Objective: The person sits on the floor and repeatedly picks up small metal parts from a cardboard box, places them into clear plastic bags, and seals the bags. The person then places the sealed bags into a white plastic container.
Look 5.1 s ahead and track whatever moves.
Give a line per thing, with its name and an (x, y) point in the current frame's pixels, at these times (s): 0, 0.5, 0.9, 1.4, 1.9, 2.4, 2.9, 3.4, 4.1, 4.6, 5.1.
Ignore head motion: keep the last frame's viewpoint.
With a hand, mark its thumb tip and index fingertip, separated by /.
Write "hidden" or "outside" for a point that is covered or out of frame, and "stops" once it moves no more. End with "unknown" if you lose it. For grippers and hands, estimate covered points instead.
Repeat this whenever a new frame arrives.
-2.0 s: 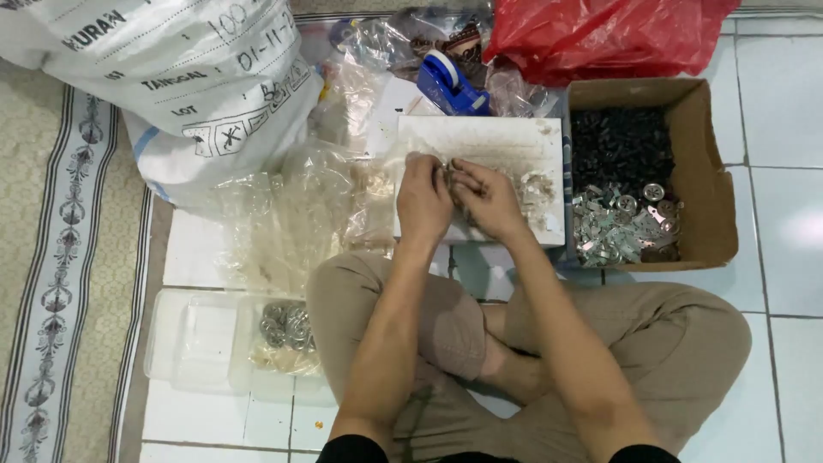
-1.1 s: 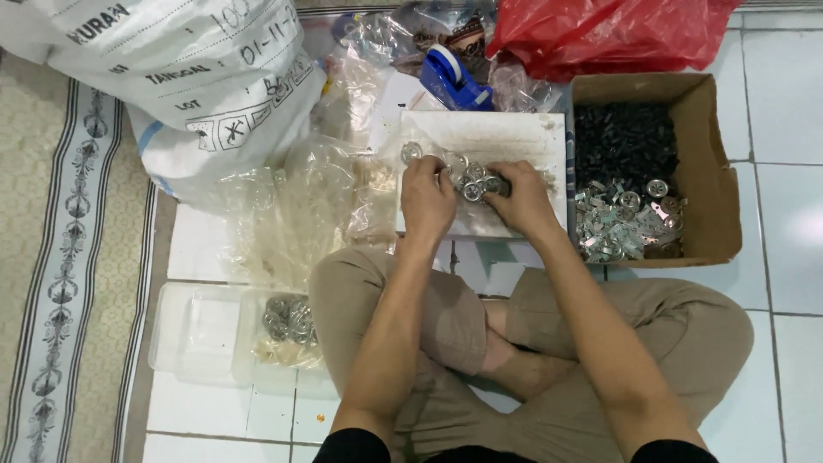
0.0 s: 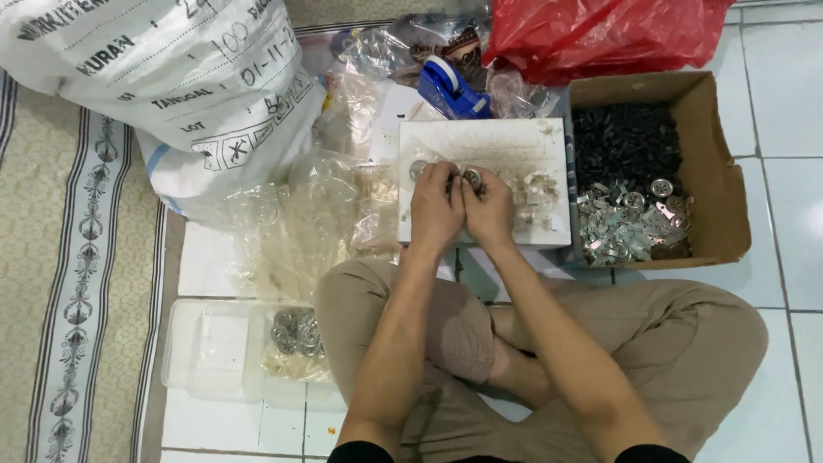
clear plastic bag of round metal parts: (428, 172) (425, 168) (437, 168) (418, 175) (418, 174) (417, 175) (417, 173) (425, 169) (418, 175) (417, 172) (476, 183)
bunch of round metal parts: (472, 179) (452, 169) (461, 187) (485, 181) (493, 184) (486, 191) (475, 194) (465, 176) (487, 178) (472, 181) hidden
left hand: (458, 179)/(458, 177) (434, 172)/(439, 171) (430, 166)/(431, 161) (454, 178)/(454, 175) (455, 181)/(455, 178) (456, 179)/(458, 176) (454, 179)/(457, 177) (436, 171)/(439, 167) (449, 179)/(450, 177) (453, 179)/(454, 178) (479, 190)/(478, 188)
right hand: (464, 177)/(466, 174) (456, 180)/(452, 154) (455, 199)/(458, 162) (477, 194)/(481, 164) (492, 196)/(497, 175) (478, 179)/(490, 169) (463, 183)/(466, 170) (479, 174)/(479, 150) (483, 190)/(490, 173) (457, 185)/(460, 177) (489, 187)/(506, 175)

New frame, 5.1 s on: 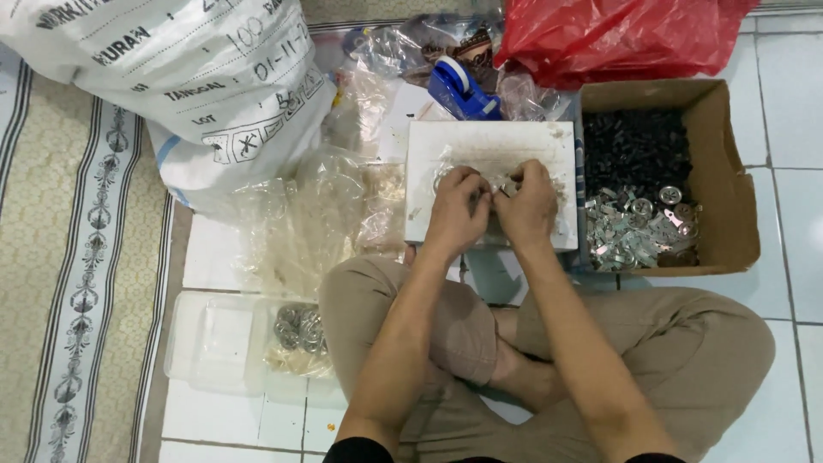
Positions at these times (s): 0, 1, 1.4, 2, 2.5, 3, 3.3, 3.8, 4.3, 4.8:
left hand: (489, 194)/(487, 192) (489, 219)/(480, 184) (470, 204)/(466, 172) (470, 220)/(475, 210) (480, 225)/(485, 215) (482, 229)/(484, 208) (480, 221)/(483, 181) (477, 233)/(483, 224) (485, 235)/(485, 213) (500, 267)/(483, 210)
right hand: (498, 191)/(516, 180) (515, 216)/(508, 186) (500, 215)/(497, 197) (504, 218)/(497, 205) (505, 233)/(495, 206) (513, 228)/(501, 205) (512, 221)/(493, 195) (509, 221)/(499, 221) (518, 235)/(493, 216) (524, 254)/(504, 226)

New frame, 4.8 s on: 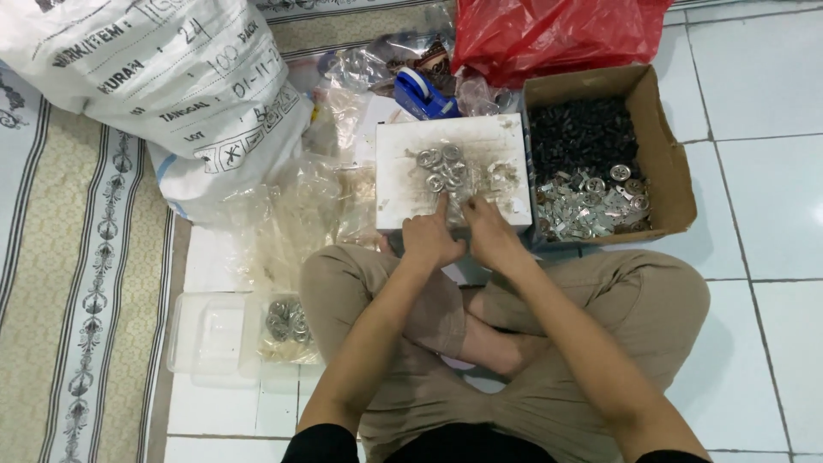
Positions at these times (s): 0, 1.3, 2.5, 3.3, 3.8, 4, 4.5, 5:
clear plastic bag of round metal parts: (445, 174) (456, 161) (448, 166) (446, 173) stops
left hand: (462, 246)/(444, 196) (441, 162)/(433, 147) (439, 229)/(439, 208) (451, 244)/(448, 218) (442, 221)/(439, 212) (443, 223)/(446, 218) (440, 205)/(440, 203) (445, 199)/(439, 201)
right hand: (481, 231)/(462, 208) (471, 213)/(466, 197) (472, 220)/(462, 211) (476, 217)/(474, 213) (479, 213)/(472, 199) (470, 225)/(468, 207) (471, 194)/(480, 199) (468, 194)/(479, 201)

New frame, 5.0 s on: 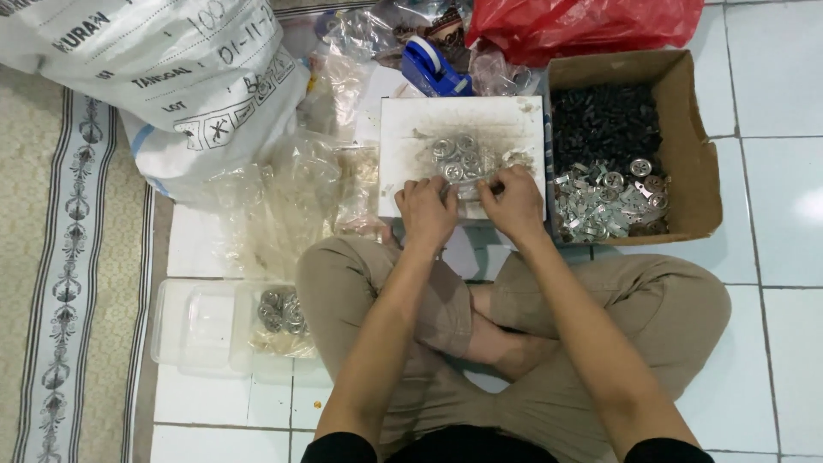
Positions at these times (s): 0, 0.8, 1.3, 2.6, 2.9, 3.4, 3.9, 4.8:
strip of clear tape: hidden hidden hidden (468, 74) (471, 77) (493, 131) (475, 171) (460, 174)
left hand: (455, 189)/(448, 191) (484, 213)/(478, 186) (494, 220)/(479, 188) (486, 228)/(480, 184) (484, 225)/(480, 187) (487, 220)/(475, 185) (483, 227)/(473, 194) (454, 172)/(458, 169)
right hand: (480, 185)/(491, 192) (496, 128)/(500, 106) (450, 69)/(454, 49) (467, 85)/(484, 31) (466, 80)/(480, 31) (493, 138)/(495, 126) (472, 180)/(476, 148) (473, 191)/(464, 160)

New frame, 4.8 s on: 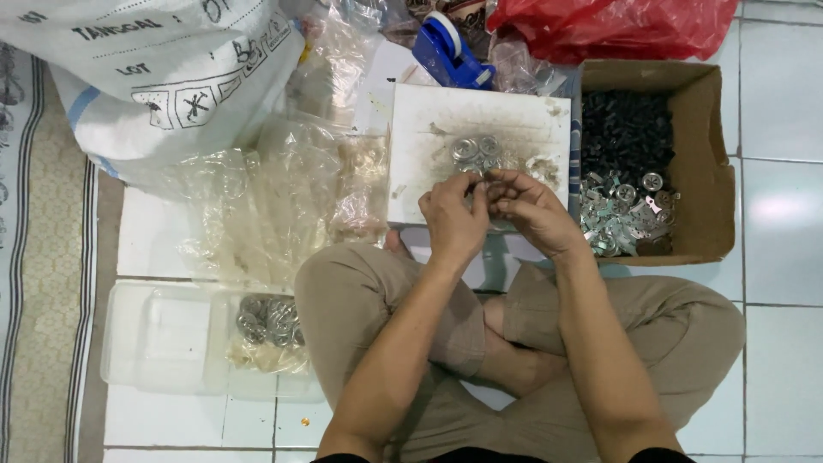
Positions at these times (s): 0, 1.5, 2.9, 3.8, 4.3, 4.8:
clear plastic bag of round metal parts: (475, 162) (479, 166) (479, 165) (491, 191) stops
strip of clear tape: (485, 188) (500, 178) hidden hidden hidden hidden
left hand: (480, 185)/(482, 181) (470, 194)/(464, 166) (482, 212)/(484, 192) (450, 188)/(461, 188) (464, 192)/(461, 174) (470, 190)/(458, 174)
right hand: (498, 209)/(491, 173) (502, 183)/(504, 142) (515, 177)/(545, 147) (506, 190)/(525, 155) (516, 190)/(533, 163) (524, 187)/(549, 157)

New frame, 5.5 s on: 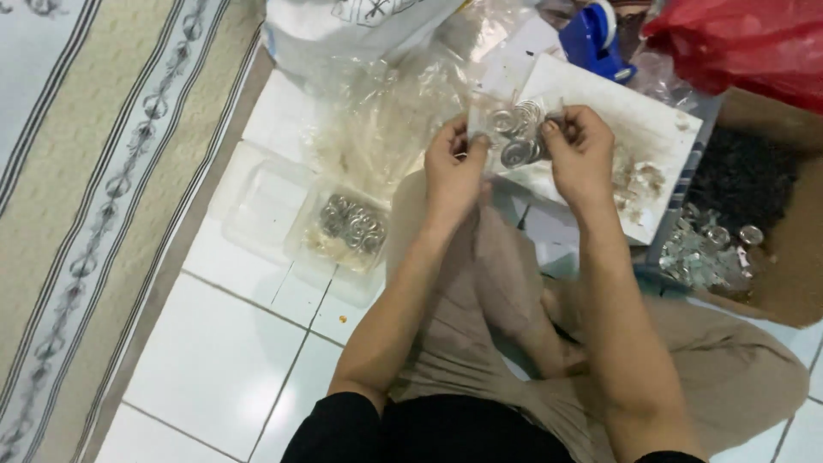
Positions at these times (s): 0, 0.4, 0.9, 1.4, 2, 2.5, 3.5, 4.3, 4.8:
clear plastic bag of round metal parts: (511, 131) (327, 215) (328, 227) (366, 218) (386, 231) hidden hidden hidden hidden
round silver metal part: (751, 235) (751, 235) (751, 235) (747, 236) (742, 237) (706, 236) hidden hidden hidden
round silver metal part: (719, 237) (719, 237) (719, 237) (719, 237) (719, 237) (717, 232) (712, 221) hidden hidden
left hand: (479, 133)/(473, 118) (314, 236)/(295, 224) (329, 245)/(317, 228) (381, 195)/(373, 178) (703, 256)/(718, 237) (685, 250)/(685, 241) (718, 222)/(719, 223) (722, 236)/(722, 231) (715, 240)/(715, 239)
right hand: (549, 125)/(554, 116) (352, 190)/(347, 187) (340, 222)/(326, 216) (451, 192)/(440, 173) (721, 252)/(731, 239) (706, 238)/(706, 232) (713, 248)/(715, 237) (728, 253)/(746, 240) (743, 272)/(741, 272)

